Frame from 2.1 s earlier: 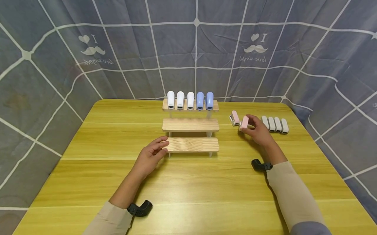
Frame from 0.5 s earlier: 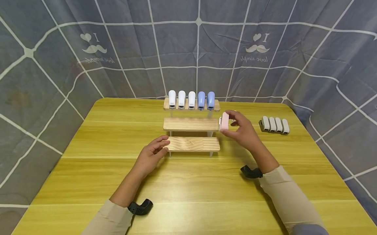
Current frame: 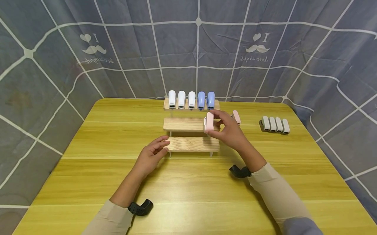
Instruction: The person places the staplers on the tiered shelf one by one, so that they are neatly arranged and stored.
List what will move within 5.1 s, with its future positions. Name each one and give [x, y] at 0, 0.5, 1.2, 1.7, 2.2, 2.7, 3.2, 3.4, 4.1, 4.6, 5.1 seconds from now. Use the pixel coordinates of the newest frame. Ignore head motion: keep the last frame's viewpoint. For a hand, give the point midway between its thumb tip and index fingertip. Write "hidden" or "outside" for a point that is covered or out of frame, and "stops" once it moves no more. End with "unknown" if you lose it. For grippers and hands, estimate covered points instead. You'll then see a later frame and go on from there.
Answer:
pink mini stapler: [209, 122] [196, 120] [180, 122] [171, 122] stops
right hand: [206, 121] [192, 120] [176, 121] [167, 121] [167, 121] [168, 121] [168, 120] [168, 120] [168, 121] [177, 124] [203, 125]

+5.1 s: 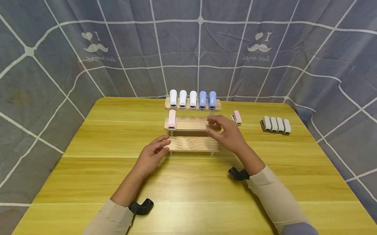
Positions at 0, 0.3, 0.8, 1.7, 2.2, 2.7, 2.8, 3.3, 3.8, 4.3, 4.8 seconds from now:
right hand: [205, 125] [225, 121] [237, 117] [237, 116] [234, 115] [233, 115] [233, 115] [233, 115] [232, 114] [234, 112] [232, 110]

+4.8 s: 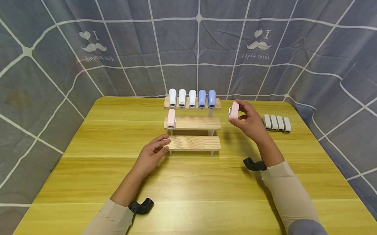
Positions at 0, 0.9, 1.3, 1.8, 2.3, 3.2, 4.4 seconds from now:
pink mini stapler: [234, 112] [207, 118] [196, 120] [187, 121] [181, 120] stops
right hand: [231, 109] [203, 117] [192, 120] [182, 120] [178, 120] stops

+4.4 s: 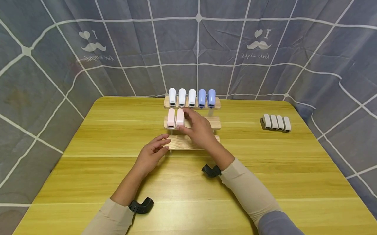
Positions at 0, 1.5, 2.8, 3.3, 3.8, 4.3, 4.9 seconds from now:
right hand: [176, 118] [195, 122] [269, 120] [282, 121] [281, 122] stops

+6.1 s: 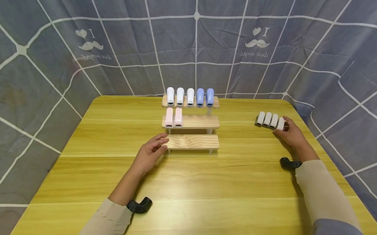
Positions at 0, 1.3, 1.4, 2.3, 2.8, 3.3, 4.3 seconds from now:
pale gray-green mini stapler: [281, 124] [282, 126] [282, 126] [266, 123] [251, 125] [237, 122] [206, 120]
right hand: [278, 122] [279, 124] [279, 125] [264, 123] [248, 124] [234, 121] [201, 120]

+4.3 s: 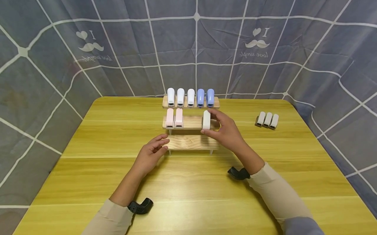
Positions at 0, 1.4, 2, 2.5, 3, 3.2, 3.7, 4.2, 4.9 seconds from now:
pale gray-green mini stapler: [206, 121] [189, 119] stops
right hand: [202, 120] [185, 119] [184, 119] [184, 119] [184, 119] [184, 119] [196, 121] [228, 121] [269, 115]

